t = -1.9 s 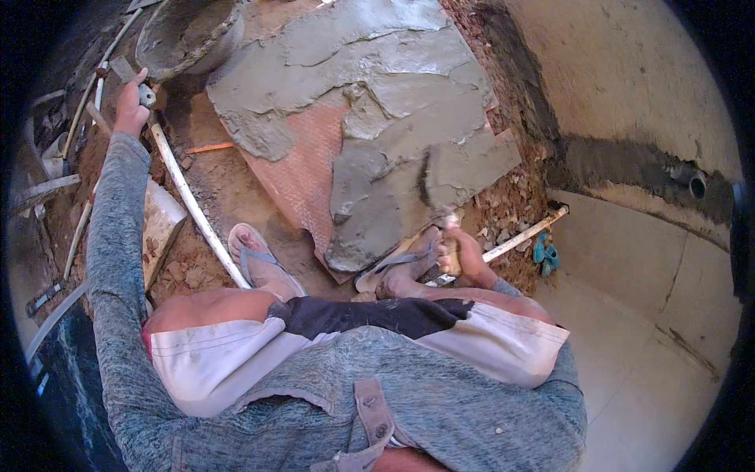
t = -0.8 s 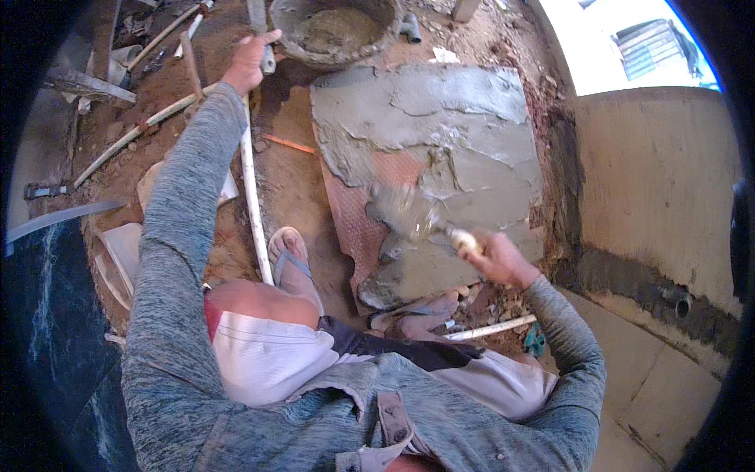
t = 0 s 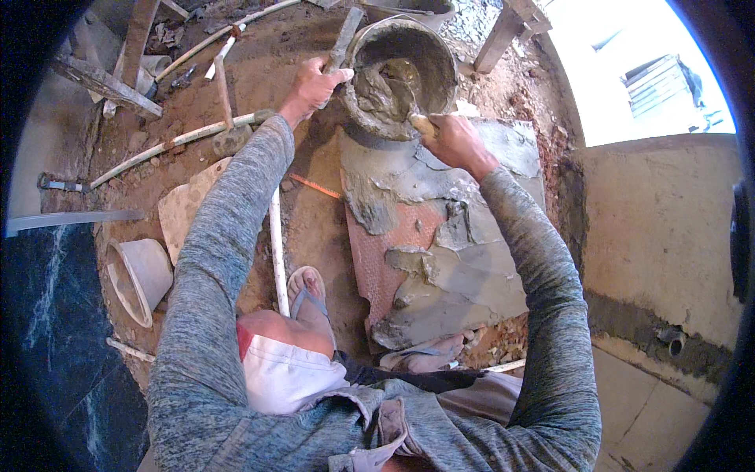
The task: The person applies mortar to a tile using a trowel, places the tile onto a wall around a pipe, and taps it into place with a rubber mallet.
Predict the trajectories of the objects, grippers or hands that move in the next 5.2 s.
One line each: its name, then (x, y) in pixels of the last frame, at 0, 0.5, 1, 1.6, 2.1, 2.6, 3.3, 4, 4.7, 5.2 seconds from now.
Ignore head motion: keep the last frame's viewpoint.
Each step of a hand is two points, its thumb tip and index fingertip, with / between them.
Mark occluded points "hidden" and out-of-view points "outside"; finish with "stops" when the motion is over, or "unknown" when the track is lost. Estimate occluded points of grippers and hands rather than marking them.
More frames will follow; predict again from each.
wooden-handled trowel: (407, 104) (409, 110) (447, 218) (439, 246) (446, 241) (414, 289) (409, 266) (414, 272) (423, 307) (428, 210)
mortar bucket with wire handle: (399, 78) (405, 76) (384, 78) (367, 121) stops
flat grey metal scraper: (340, 50) (344, 50) (307, 62) (294, 65) (291, 92) (299, 102) (299, 99) (275, 112) (240, 137) (227, 144)
left hand: (355, 72)/(346, 70) (357, 69)/(356, 62) (323, 68)/(321, 66) (308, 72)/(306, 73) (303, 71)/(302, 73) (306, 75)/(300, 87) (308, 71)/(304, 85) (282, 91)/(278, 97) (245, 151)/(230, 139) (233, 159)/(216, 150)
right hand: (422, 125)/(430, 130) (439, 139)/(437, 146) (482, 258)/(481, 240) (461, 278)/(472, 266) (464, 271)/(466, 285) (442, 318)/(453, 311) (442, 287)/(453, 276) (447, 291)/(458, 293) (459, 324)/(467, 309) (454, 243)/(468, 237)

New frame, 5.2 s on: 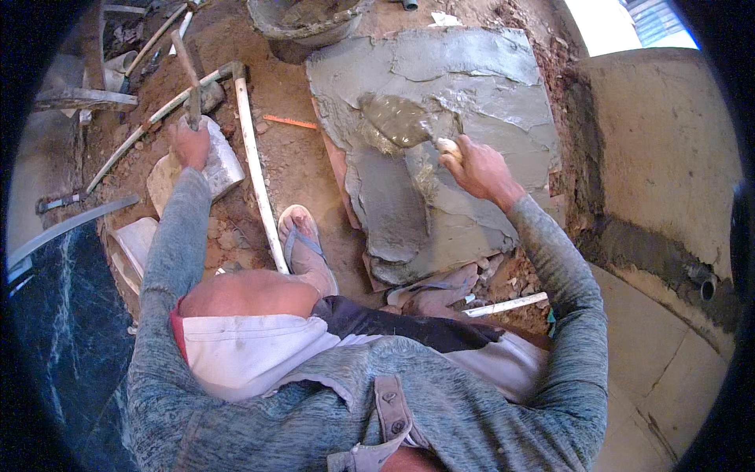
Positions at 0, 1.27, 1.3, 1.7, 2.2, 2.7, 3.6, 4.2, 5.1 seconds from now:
large mortar-backed tile with a notch: (431, 147) (442, 148) (446, 144) (478, 157) (504, 199) (492, 252) (457, 269) (550, 212) (574, 226)
wooden-handled trowel: (413, 127) (339, 10) (339, 10) (339, 10) (339, 10) hidden hidden hidden hidden
flat grey metal scraper: (195, 109) (198, 129) (198, 129) (198, 129) (198, 129) hidden hidden hidden hidden
left hand: (203, 121)/(186, 118) (328, 153)/(329, 153) (329, 154)/(331, 154) (320, 159)/(325, 152) (327, 165)/(334, 155) (338, 169)/(353, 150) (343, 225)/(390, 208) (495, 67)/(486, 82) outside
right hand: (447, 159)/(463, 152) (472, 116)/(473, 111) (491, 137)/(491, 132) (536, 267)/(530, 268) (514, 284)/(509, 282) (515, 314)/(516, 308) (432, 393)/(439, 409) (559, 402)/(566, 410) (619, 396)/(607, 402)

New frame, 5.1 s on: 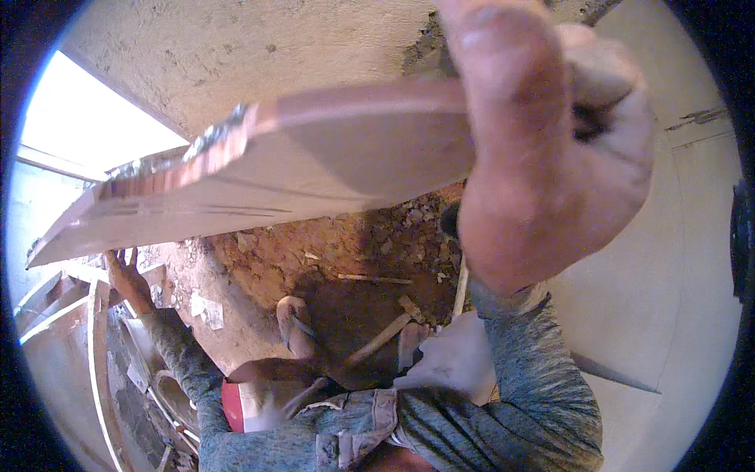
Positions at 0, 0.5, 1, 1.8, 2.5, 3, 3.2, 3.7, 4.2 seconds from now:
large mortar-backed tile with a notch: (283, 171) (311, 72) (362, 64) (349, 62) (341, 60) (364, 71) (366, 69) (355, 71) (343, 70)
left hand: (107, 252)/(108, 239) (119, 181)/(108, 167) (162, 138)/(161, 134) (176, 129)/(176, 128) (185, 122)/(176, 121) (185, 128)/(178, 124) (187, 123)/(182, 126) (190, 125)/(181, 128) (185, 131)/(178, 130)
right hand: (491, 51)/(532, 85) (632, 16)/(653, 26) (613, 33)/(624, 22) (598, 47)/(601, 24) (595, 50)/(608, 33) (591, 37)/(600, 32) (583, 36)/(585, 34) (576, 45)/(575, 42) (565, 35)/(563, 35)

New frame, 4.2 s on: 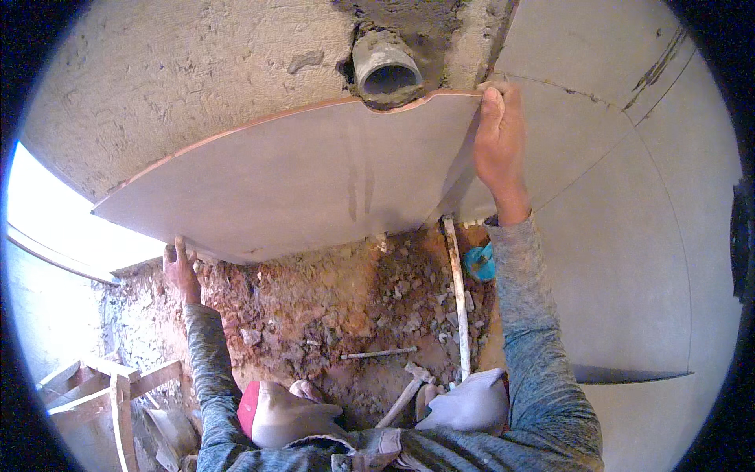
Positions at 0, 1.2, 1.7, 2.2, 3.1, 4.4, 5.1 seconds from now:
large mortar-backed tile with a notch: (301, 179) (308, 165) (305, 174) (310, 173) (329, 167) (305, 173) (347, 208)
left hand: (179, 240)/(172, 238) (175, 229)/(170, 229) (180, 224)/(175, 225) (174, 228)/(173, 228) (224, 137)/(176, 113) (197, 142)/(169, 121) (180, 214)/(151, 197)
right hand: (484, 91)/(486, 88) (478, 98)/(491, 89) (487, 100)/(492, 87) (487, 93)/(489, 89) (440, 274)/(443, 263) (451, 167)/(455, 149) (506, 153)/(514, 150)

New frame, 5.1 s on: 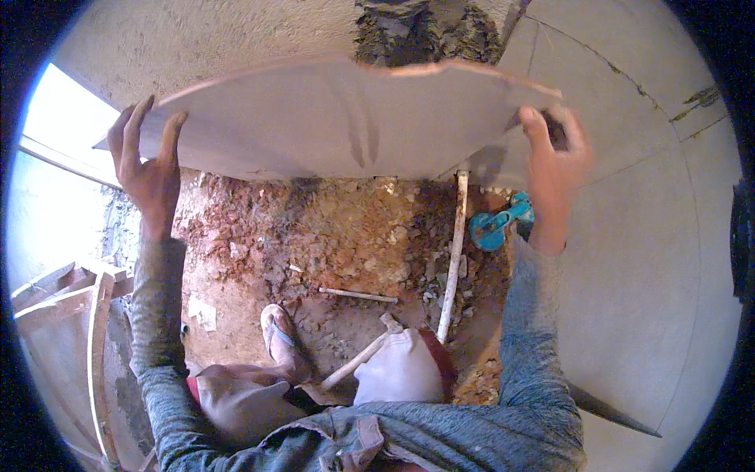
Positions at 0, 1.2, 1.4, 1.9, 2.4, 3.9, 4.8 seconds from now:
large mortar-backed tile with a notch: (330, 122) (264, 240) (223, 231) (261, 213) (229, 188) (266, 224) (304, 246)
wooden-handled trowel: hidden (177, 390) (177, 390) (177, 390) (177, 390) (162, 387) (193, 396)
left hand: (176, 114)/(151, 96) (261, 275)/(236, 264) (231, 235)/(232, 213) (257, 192)/(254, 193) (290, 225)/(292, 208) (265, 218)/(270, 193) (269, 209)/(270, 184)
right hand: (525, 110)/(538, 114) (538, 274)/(542, 260) (499, 302)/(504, 294) (351, 305)/(361, 288) (150, 379)/(145, 363) (143, 368)/(144, 363) (179, 376)/(178, 373)

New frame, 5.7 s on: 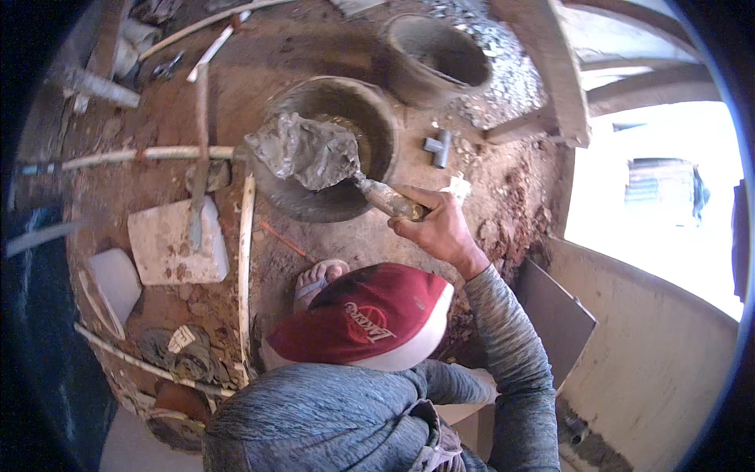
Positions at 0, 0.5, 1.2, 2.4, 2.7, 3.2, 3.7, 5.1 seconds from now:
large mortar-backed tile with a notch: (552, 324) (542, 366) (521, 365) (517, 369) (521, 369) (524, 367) (549, 371) (565, 369)
wooden-handled trowel: (330, 163) (561, 317) (538, 435) (505, 397) (497, 372) (509, 390) (573, 456) hidden
left hand: (528, 410)/(529, 377) (535, 385)/(538, 362) (523, 349)/(524, 333) (519, 350)/(515, 346) (523, 353)/(517, 348) (526, 356)/(523, 342) (554, 378)/(557, 346) (608, 363)/(600, 329)
right hand: (397, 225)/(392, 190) (549, 401)/(572, 367) (508, 466)/(512, 459) (506, 408)/(502, 405) (497, 378)/(494, 377) (511, 399)/(507, 396) outside (529, 421)/(527, 423)

